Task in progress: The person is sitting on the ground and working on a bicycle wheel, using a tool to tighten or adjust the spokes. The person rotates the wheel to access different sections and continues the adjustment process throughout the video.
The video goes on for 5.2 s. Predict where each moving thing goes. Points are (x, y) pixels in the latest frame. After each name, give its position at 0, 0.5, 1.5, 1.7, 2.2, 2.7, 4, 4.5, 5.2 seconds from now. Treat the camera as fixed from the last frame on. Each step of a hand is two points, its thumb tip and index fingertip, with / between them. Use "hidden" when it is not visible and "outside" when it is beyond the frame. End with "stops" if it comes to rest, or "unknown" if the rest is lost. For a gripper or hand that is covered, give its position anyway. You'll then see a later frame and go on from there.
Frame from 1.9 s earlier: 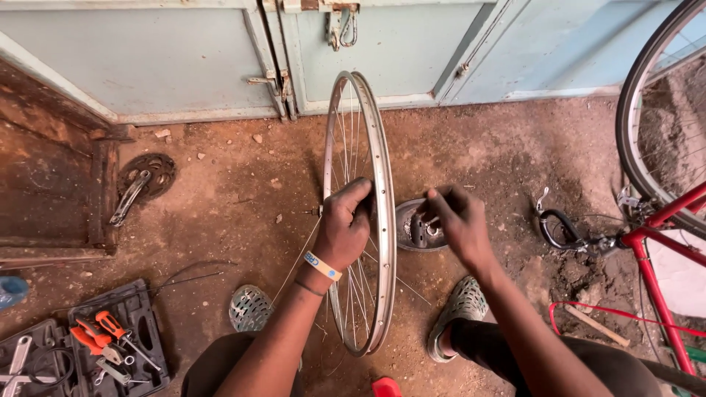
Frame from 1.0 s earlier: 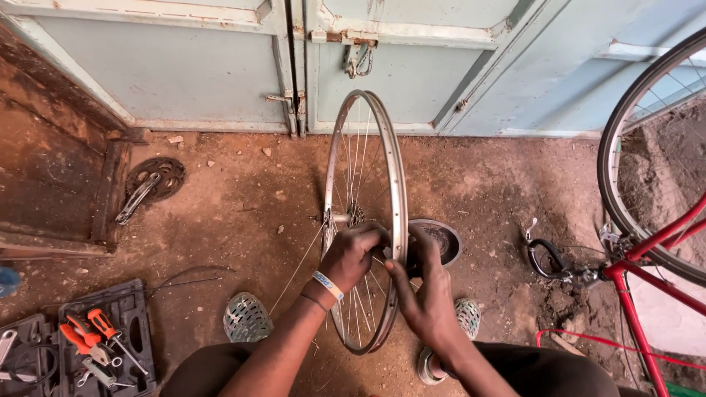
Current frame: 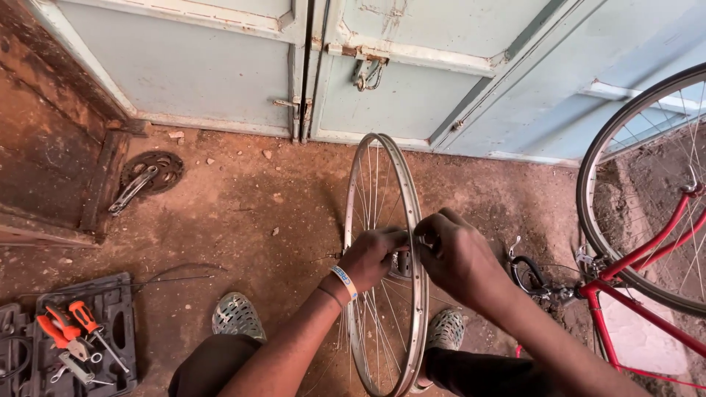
silver spoked bicycle wheel without tire: (385, 265) (392, 265) (400, 261) (396, 264) (381, 259) (376, 251) (373, 242) stops
left hand: (400, 244)/(411, 252) (405, 247)/(415, 259) (419, 243)/(428, 253) (425, 245)/(430, 257) (409, 243)/(410, 252) (402, 247)/(409, 254) (401, 241)/(408, 249) stops
right hand: (417, 255)/(418, 240) (424, 250)/(430, 250) (442, 246)/(438, 254) (432, 258)/(436, 249) (432, 245)/(424, 248) (428, 254)/(422, 258) (422, 250)/(420, 242) (426, 248)/(418, 253) (424, 241)/(419, 242)

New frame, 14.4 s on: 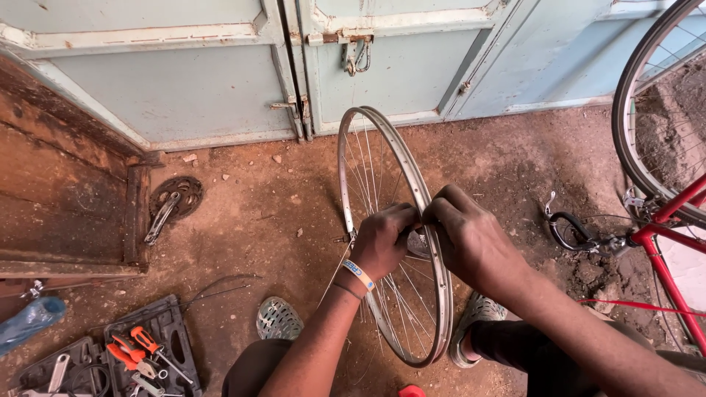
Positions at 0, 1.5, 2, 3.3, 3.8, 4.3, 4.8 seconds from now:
silver spoked bicycle wheel without tire: (395, 236) (393, 236) (393, 236) (396, 220) (397, 227) (400, 224) (400, 218)
left hand: (414, 222)/(420, 230) (414, 220)/(420, 226) (411, 219)/(420, 224) (409, 218)/(416, 221) (412, 212)/(418, 216) (419, 227)/(421, 225) (426, 257)/(437, 262)
right hand: (434, 229)/(423, 224) (433, 223)/(427, 223) (428, 220)/(424, 218) (481, 187)/(483, 182) (447, 237)/(443, 227) (437, 223)/(433, 205) (434, 201)/(434, 182)

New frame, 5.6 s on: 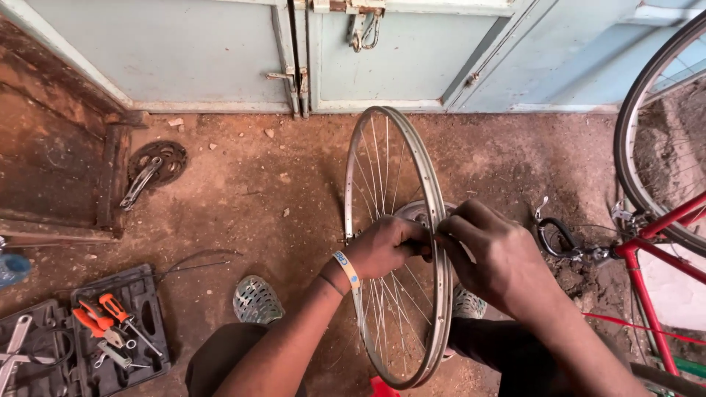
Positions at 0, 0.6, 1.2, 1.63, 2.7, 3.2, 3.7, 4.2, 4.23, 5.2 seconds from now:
silver spoked bicycle wheel without tire: (397, 246) (387, 256) (386, 243) (388, 241) (381, 241) (388, 234) (394, 231) stops
left hand: (423, 248)/(436, 254) (431, 258)/(441, 248) (388, 235)/(395, 211) (422, 234)/(424, 221) (404, 223)/(410, 236) (408, 222)/(414, 235) (406, 222)/(409, 236) (406, 224)/(415, 235) (407, 224)/(416, 235) (414, 226)/(413, 241)
right hand: (441, 243)/(439, 238) (442, 247)/(441, 254) (425, 223)/(425, 227) (432, 223)/(426, 224) (420, 222)/(418, 225) (424, 226)/(428, 225) (426, 226)/(422, 225) (425, 229)/(420, 225) (426, 227)/(422, 223) (422, 227)/(420, 215)

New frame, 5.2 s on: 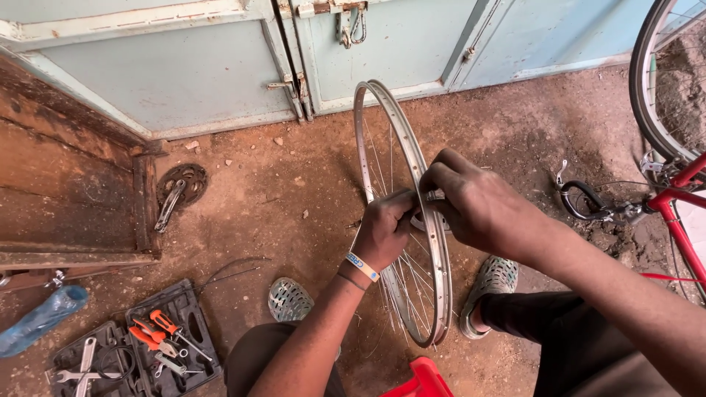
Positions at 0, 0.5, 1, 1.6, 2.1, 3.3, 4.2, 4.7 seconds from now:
right hand: (429, 204)/(426, 194) (433, 195)/(425, 196) (433, 199)/(428, 192) (431, 196)/(426, 189) (435, 190)/(421, 197) (426, 193)/(420, 193) stops

